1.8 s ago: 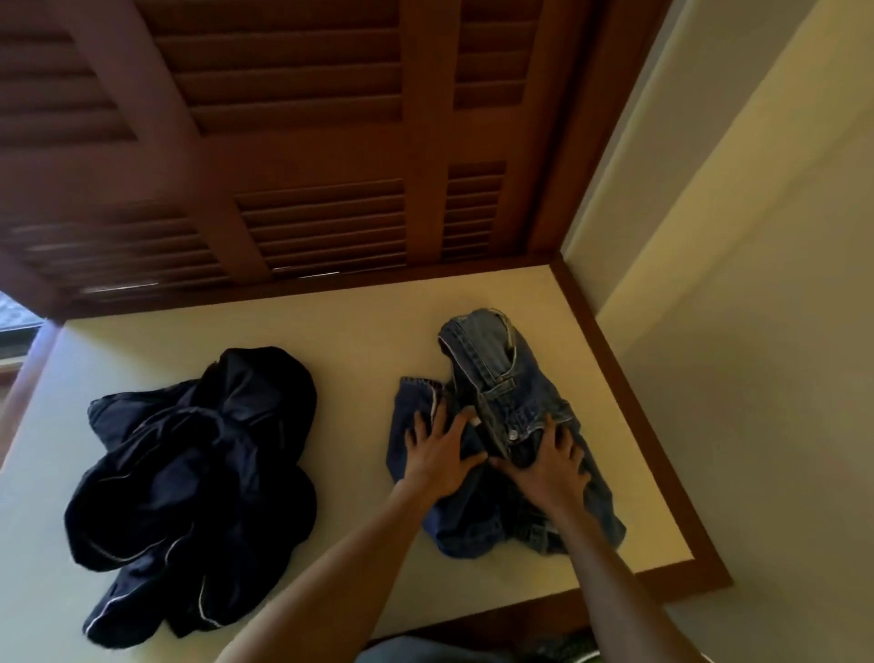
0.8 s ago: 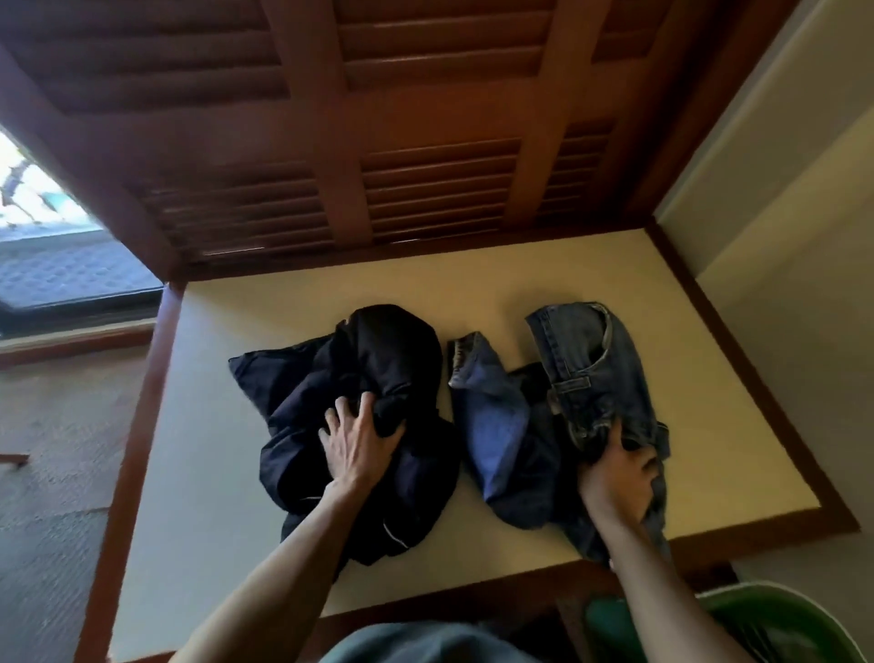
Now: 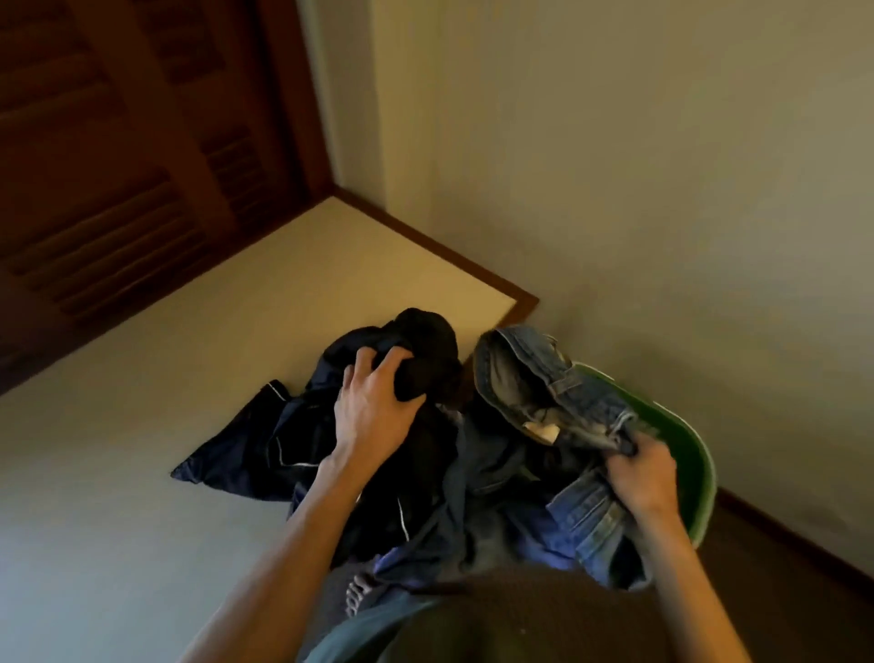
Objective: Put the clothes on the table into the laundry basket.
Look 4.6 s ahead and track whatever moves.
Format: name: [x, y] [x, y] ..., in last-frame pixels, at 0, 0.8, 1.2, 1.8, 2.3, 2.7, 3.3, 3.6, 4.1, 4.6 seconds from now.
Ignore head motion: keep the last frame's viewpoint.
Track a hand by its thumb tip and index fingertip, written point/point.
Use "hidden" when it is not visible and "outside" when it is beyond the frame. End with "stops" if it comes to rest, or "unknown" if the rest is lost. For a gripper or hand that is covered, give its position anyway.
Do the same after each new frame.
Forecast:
blue denim jeans: [535, 465] [817, 494] [710, 478] [688, 503] [671, 518] [629, 565] [655, 541] [653, 513] [619, 473] [628, 459]
dark navy garment with white piping: [358, 437] [641, 427] [622, 397] [632, 432] [619, 441] [597, 455] [716, 406] [716, 406] [610, 433] [610, 427]
left hand: [421, 392]/[407, 356] [676, 380]/[673, 344] [666, 362]/[664, 330] [698, 424]/[692, 396] [657, 480]/[639, 444] [594, 506]/[580, 492] [598, 556]/[607, 545] [632, 468]/[631, 466] [584, 473]/[569, 454] [576, 436]/[574, 434]
right hand: [613, 454]/[612, 433] [859, 403]/[866, 381] [727, 400]/[739, 403] [739, 477]/[750, 481] [649, 479]/[674, 460] [597, 519]/[606, 497] [693, 548]/[709, 533] [704, 493]/[706, 492] [633, 491]/[648, 492] [644, 464]/[649, 475]

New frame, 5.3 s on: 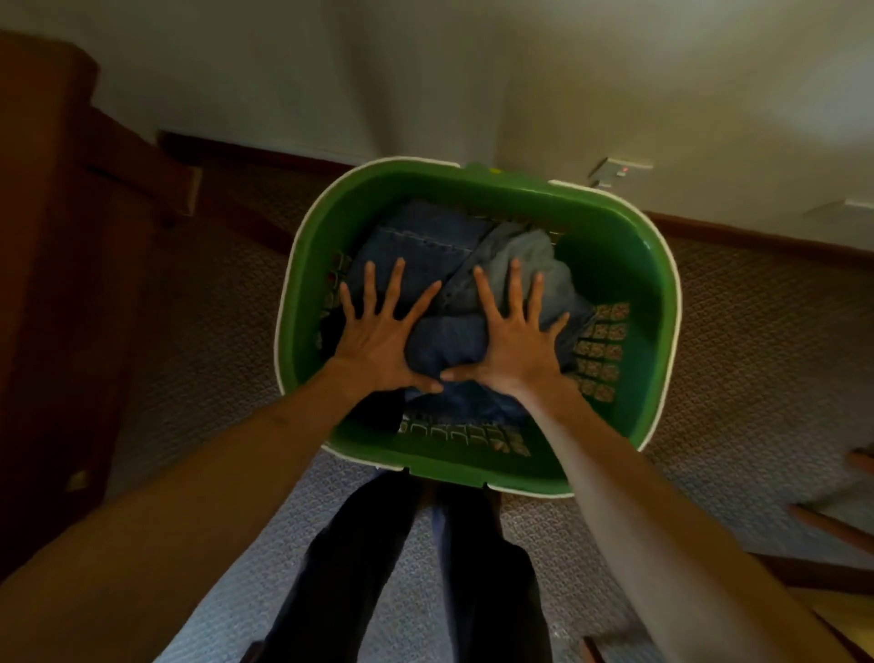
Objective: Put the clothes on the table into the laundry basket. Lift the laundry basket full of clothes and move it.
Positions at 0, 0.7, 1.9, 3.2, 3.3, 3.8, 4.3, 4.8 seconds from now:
blue denim jeans: [464, 308] [466, 302] [491, 310] [491, 310] [491, 310] [473, 340] [462, 453] [437, 610]
dark navy garment with white piping: [362, 376] [394, 321] [364, 358] hidden hidden hidden hidden hidden
green laundry basket with white handles: [475, 328] [475, 328] [476, 349] [491, 318] [495, 324] [451, 422] hidden hidden
left hand: [444, 391]/[431, 281] [453, 348]/[444, 273] [319, 323]/[300, 293] [486, 199]/[513, 274] [472, 215]/[497, 296] [373, 289]/[340, 406] unknown
right hand: [439, 376]/[481, 270] [450, 338]/[479, 273] [626, 389]/[655, 376] [601, 209]/[544, 283] [605, 214]/[573, 289] [601, 311]/[550, 381] unknown

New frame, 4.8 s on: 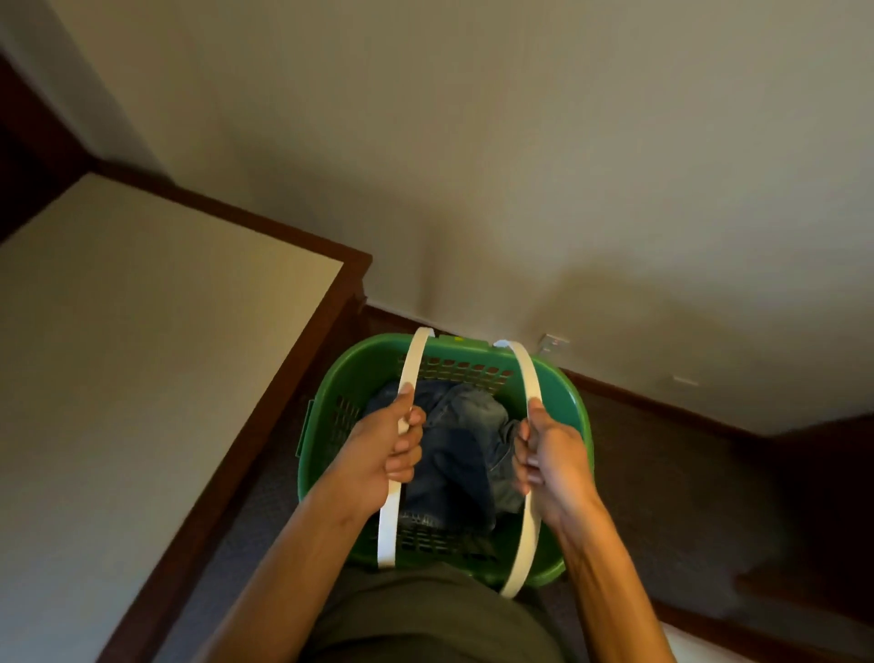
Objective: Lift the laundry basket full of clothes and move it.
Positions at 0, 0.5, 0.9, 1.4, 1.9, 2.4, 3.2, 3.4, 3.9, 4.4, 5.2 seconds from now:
blue denim jeans: [462, 451] [416, 542] outside outside outside outside outside outside outside outside outside
dark navy garment with white piping: [389, 431] [313, 612] outside outside hidden hidden outside outside outside outside outside
green laundry basket with white handles: [444, 458] [407, 639] outside outside hidden hidden hidden hidden hidden outside outside
left hand: [410, 386]/[414, 424] [331, 622]/[365, 645] outside unknown
right hand: [534, 402]/[525, 436] [457, 519]/[471, 571] outside outside unknown

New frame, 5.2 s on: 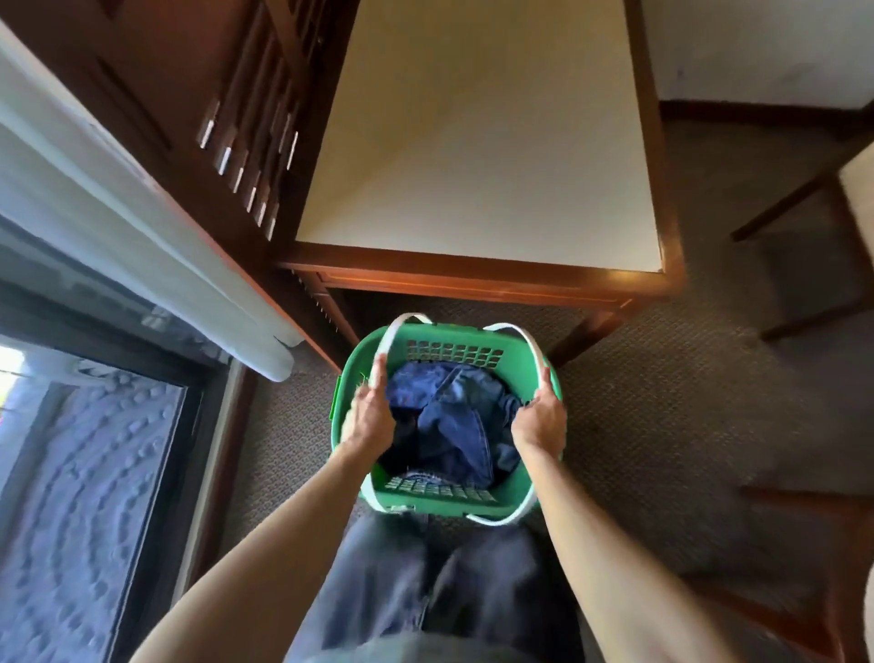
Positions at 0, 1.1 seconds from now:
left hand: [374, 414]/[377, 349] [344, 428]/[335, 376]
right hand: [539, 404]/[549, 367] [555, 423]/[564, 392]

